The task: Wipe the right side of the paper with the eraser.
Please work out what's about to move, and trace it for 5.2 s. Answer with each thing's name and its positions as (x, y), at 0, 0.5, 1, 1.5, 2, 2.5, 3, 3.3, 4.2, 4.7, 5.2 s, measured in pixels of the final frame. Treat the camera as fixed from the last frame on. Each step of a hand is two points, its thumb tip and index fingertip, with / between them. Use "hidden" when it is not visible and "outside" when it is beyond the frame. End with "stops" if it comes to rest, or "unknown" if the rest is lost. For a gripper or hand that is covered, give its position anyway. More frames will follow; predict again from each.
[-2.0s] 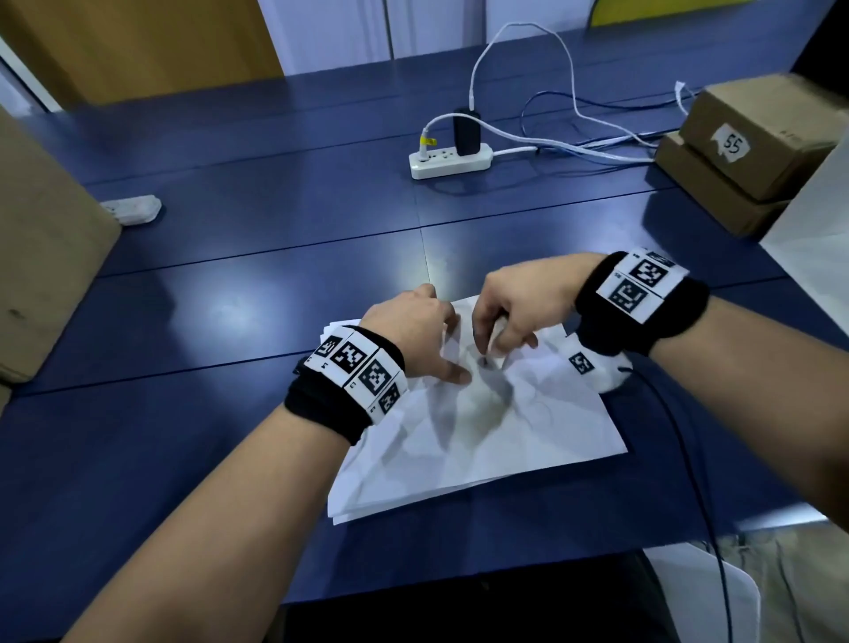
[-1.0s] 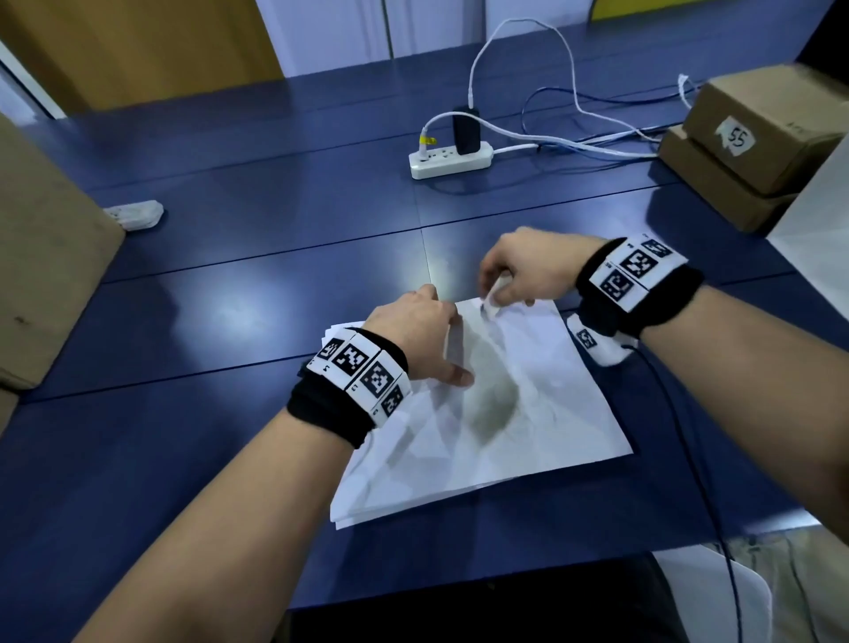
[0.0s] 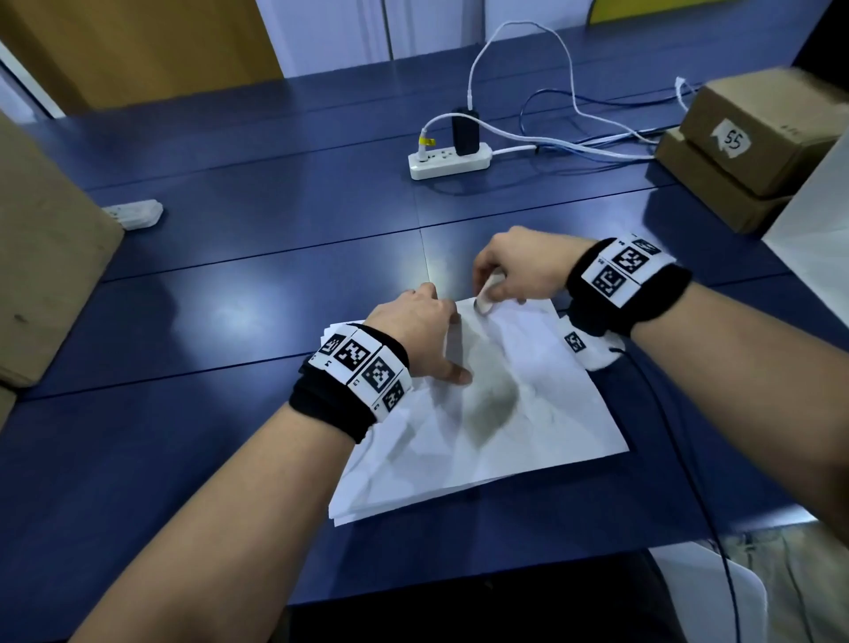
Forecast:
small white eraser: (488, 294) (501, 318) (508, 335) (497, 287) (509, 317) (514, 336) (500, 288) (503, 299) (520, 326) (519, 323) (515, 296)
left hand: (472, 380)/(452, 319) (471, 382)/(450, 320) (472, 380)/(450, 319) (472, 381)/(451, 317) (473, 380)/(465, 308) stops
right hand: (482, 310)/(483, 304) (501, 328)/(494, 323) (507, 344)/(498, 342) (491, 301)/(490, 297) (508, 325)/(501, 324) (515, 350)/(508, 344) (494, 300)/(493, 294) (501, 314)/(498, 309) (519, 335)/(512, 330) (518, 332)/(513, 325) (512, 307)/(507, 304)

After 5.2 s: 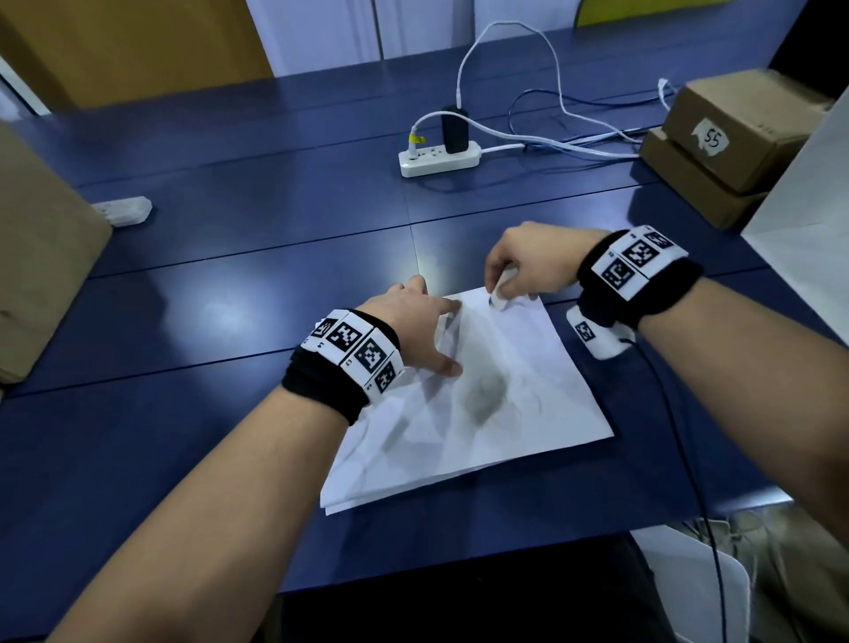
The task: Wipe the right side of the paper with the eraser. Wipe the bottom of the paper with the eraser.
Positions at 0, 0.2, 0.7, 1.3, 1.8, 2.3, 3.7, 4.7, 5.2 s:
small white eraser: (503, 289) (511, 323) (502, 299) (497, 283) (518, 315) (504, 300) (506, 347) (469, 386) (474, 438)
left hand: (463, 373)/(456, 301) (462, 371)/(456, 302) (462, 373)/(456, 303) (464, 373)/(456, 304) (463, 372)/(456, 300) (462, 373)/(455, 302) (456, 437)/(445, 336) (460, 445)/(439, 345) (464, 448)/(442, 347)
right hand: (501, 301)/(496, 297) (513, 332)/(506, 329) (501, 310)/(496, 308) (493, 301)/(492, 294) (514, 325)/(509, 318) (504, 313)/(499, 311) (513, 347)/(490, 340) (470, 387)/(457, 383) (480, 434)/(467, 435)

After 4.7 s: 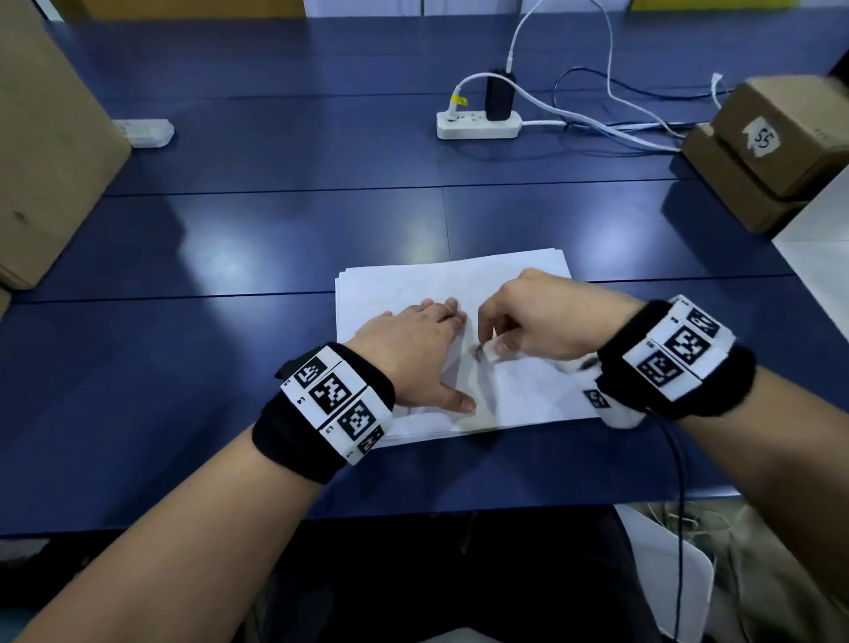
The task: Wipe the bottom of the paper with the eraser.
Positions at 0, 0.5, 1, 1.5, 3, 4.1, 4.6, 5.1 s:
small white eraser: (492, 349) (493, 398) (488, 343) (496, 394) (501, 332) (512, 337) (516, 374) (513, 333)
left hand: (476, 405)/(463, 307) (481, 408)/(467, 310) (477, 405)/(465, 311) (477, 406)/(462, 307) (476, 403)/(457, 304) (476, 394)/(437, 305) stops
right hand: (494, 349)/(480, 345) (499, 395)/(486, 395) (488, 337)/(483, 335) (506, 391)/(503, 387) (500, 330)/(508, 337) (514, 334)/(514, 339) (518, 372)/(519, 377) (527, 329)/(515, 338)

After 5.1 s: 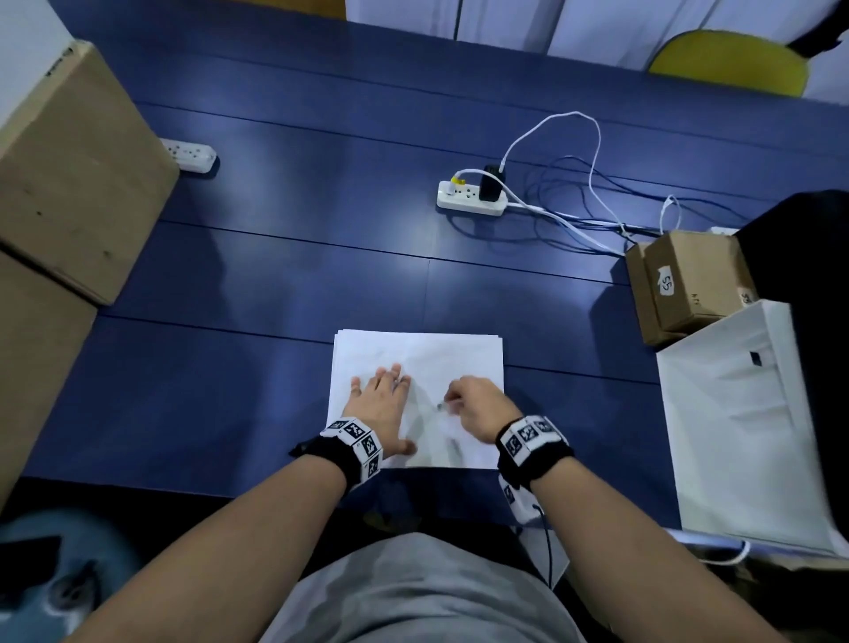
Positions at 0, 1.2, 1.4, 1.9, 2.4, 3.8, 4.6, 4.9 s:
small white eraser: (448, 406) (457, 407) (461, 417) (455, 447) (457, 411) (458, 439) (458, 436) (467, 394)
left hand: (415, 447)/(403, 372) (424, 459)/(427, 385) stops
right hand: (457, 406)/(449, 408) (466, 406)/(461, 406) (466, 414)/(468, 417) (462, 444)/(460, 446) (467, 411)/(463, 414) (467, 435)/(463, 439) (470, 435)/(466, 437) (480, 391)/(472, 393)

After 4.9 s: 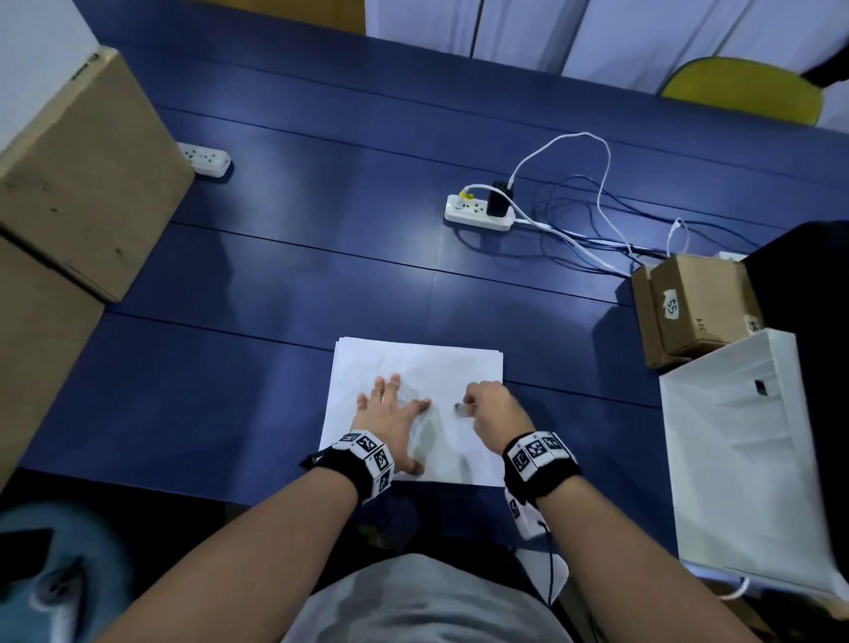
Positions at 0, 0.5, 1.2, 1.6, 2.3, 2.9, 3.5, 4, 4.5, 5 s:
small white eraser: (464, 408) (462, 438) (457, 411) (458, 413) (463, 423) (462, 444) (465, 427) (473, 415) (466, 450) (459, 453)
left hand: (420, 471)/(422, 396) (420, 471)/(422, 397) (421, 472)/(422, 396) (418, 474)/(421, 397) (435, 468)/(437, 400) stops
right hand: (478, 406)/(469, 407) (483, 439)/(469, 440) (469, 409)/(461, 409) (469, 410)/(464, 412) (477, 421)/(467, 420) (479, 444)/(468, 445) (477, 428)/(469, 429) (486, 416)/(478, 417) (472, 446)/(469, 449) (465, 451)/(460, 453)

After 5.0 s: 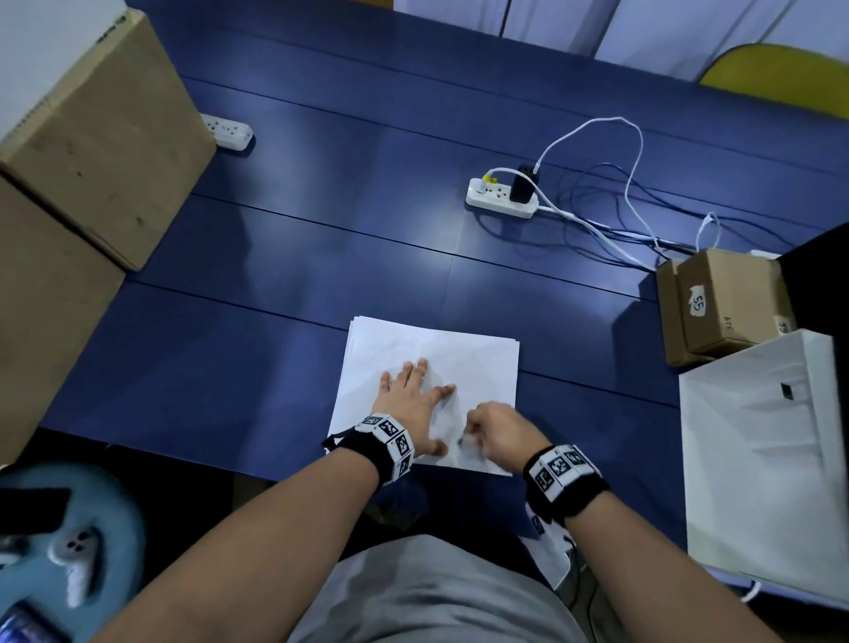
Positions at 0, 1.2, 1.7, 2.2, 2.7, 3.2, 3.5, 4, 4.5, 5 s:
small white eraser: (470, 439) (486, 426) (491, 419) (480, 443) (492, 402) (492, 403) (484, 406) (490, 395) (460, 439) (450, 423)
left hand: (445, 449)/(449, 380) (445, 448)/(450, 381) (445, 449)/(448, 381) (444, 448)/(448, 381) (445, 449)/(448, 381) (445, 449)/(449, 381) (445, 448)/(449, 380) (435, 440)/(434, 370) (427, 440)/(427, 365) (428, 439)/(426, 365)
right hand: (476, 437)/(470, 439) (497, 425)/(489, 426) (505, 421)/(496, 421) (496, 440)/(485, 445) (508, 407)/(496, 406) (504, 402)/(496, 404) (492, 407)/(489, 406) (490, 395)/(494, 397) (473, 435)/(469, 439) (454, 422)/(454, 420)

